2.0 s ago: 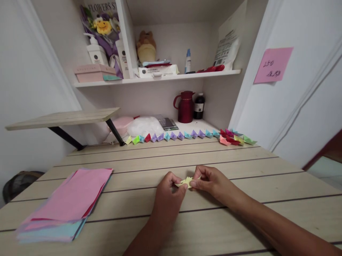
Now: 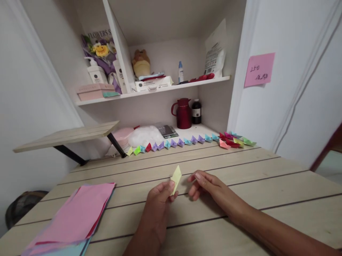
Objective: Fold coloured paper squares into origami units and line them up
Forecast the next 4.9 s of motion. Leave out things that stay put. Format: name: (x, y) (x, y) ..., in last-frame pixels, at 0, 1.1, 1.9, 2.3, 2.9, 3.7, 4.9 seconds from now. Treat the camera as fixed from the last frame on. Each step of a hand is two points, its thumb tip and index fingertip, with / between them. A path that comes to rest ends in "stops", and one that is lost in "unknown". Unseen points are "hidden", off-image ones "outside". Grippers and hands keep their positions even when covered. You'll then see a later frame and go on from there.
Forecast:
pale yellow origami unit: (176, 179) (191, 188) (191, 195) (185, 190) (183, 189) (193, 193) (193, 194)
left hand: (175, 180)/(177, 188) (191, 190)/(192, 201) (191, 192)/(195, 201) (186, 190)/(188, 199) (184, 187)/(186, 196) (189, 197)/(189, 204) (184, 207)/(189, 204)
right hand: (195, 173)/(190, 183) (195, 179)/(197, 207) (189, 185)/(197, 202) (186, 193)/(191, 205) (185, 197)/(189, 209) (193, 189)/(200, 196) (204, 191)/(199, 193)

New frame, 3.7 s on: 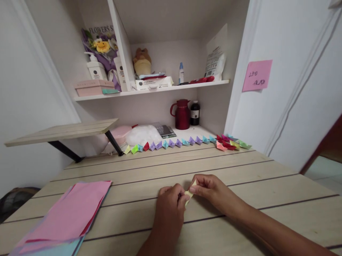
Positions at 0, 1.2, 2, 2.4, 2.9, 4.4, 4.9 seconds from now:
pale yellow origami unit: (189, 193) (189, 193) (192, 196) (195, 201) (196, 203) (192, 195) (191, 195)
left hand: (186, 197)/(185, 203) (180, 206)/(185, 203) (185, 201)/(187, 208) (190, 205)/(191, 209) (190, 202)/(193, 206) (182, 203)/(188, 205) (180, 202)/(185, 203)
right hand: (189, 188)/(196, 196) (199, 191)/(195, 193) (200, 198)/(191, 190) (196, 195)/(194, 199) (193, 196)/(191, 199) (201, 196)/(198, 195) (202, 197)/(201, 197)

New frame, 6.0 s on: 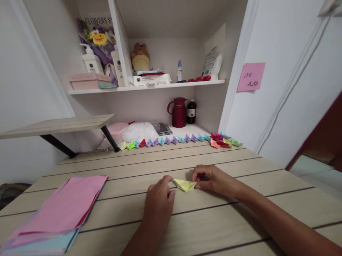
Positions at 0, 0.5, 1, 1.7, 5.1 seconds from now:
pale yellow origami unit: (185, 185) (190, 157) (203, 137) (207, 142) (206, 145)
left hand: (171, 193)/(174, 182) (169, 186)/(172, 186) (171, 182)/(174, 189) (172, 184)/(176, 189) unknown
right hand: (198, 188)/(196, 184) (199, 160)/(199, 163) (212, 141)/(210, 142) (213, 144)/(212, 145) unknown

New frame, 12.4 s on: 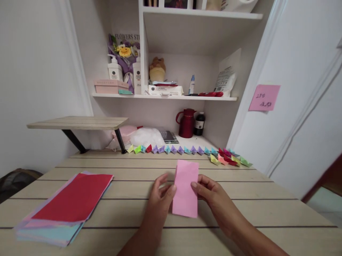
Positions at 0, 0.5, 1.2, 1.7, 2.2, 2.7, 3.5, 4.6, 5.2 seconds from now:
pink paper square: (186, 188) (177, 199) (183, 188) (182, 191) (174, 186) (176, 187) (178, 187) (187, 198) (189, 196)
left hand: (176, 185)/(168, 175) (178, 189)/(179, 190) (176, 187)/(176, 188) (158, 177)/(174, 179) (168, 180)/(176, 180) (167, 181)/(173, 181) (178, 186)/(180, 188) (178, 208)/(193, 201) (178, 211)/(195, 206)
right hand: (191, 183)/(188, 185) (190, 186)/(190, 187) (195, 184)/(198, 187) (191, 183)/(195, 188) (192, 197)/(185, 201) (190, 194)/(185, 195) (189, 190)/(197, 188) (197, 198)/(190, 188) (208, 181)/(202, 177)

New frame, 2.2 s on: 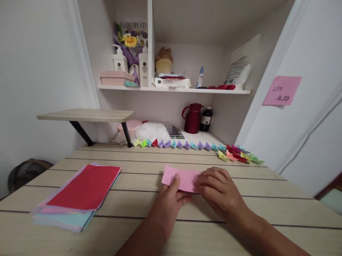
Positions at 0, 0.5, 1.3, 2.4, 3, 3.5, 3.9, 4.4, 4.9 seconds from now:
pink paper square: (183, 180) (185, 181) (187, 180) (195, 192) stops
left hand: (177, 174)/(185, 174) (176, 174)/(181, 174) (187, 180)/(189, 182) (186, 202)/(201, 196) (186, 204)/(204, 200) (187, 204)/(207, 203) (187, 205)/(204, 198) (183, 206)/(205, 200) (189, 205)/(202, 201)
right hand: (202, 191)/(195, 195) (200, 189)/(195, 189) (199, 184)/(207, 182) (205, 192)/(198, 182) (217, 176)/(210, 172) (203, 197)/(204, 192) (203, 207)/(204, 193) (209, 182)/(206, 175) (208, 193)/(212, 189)

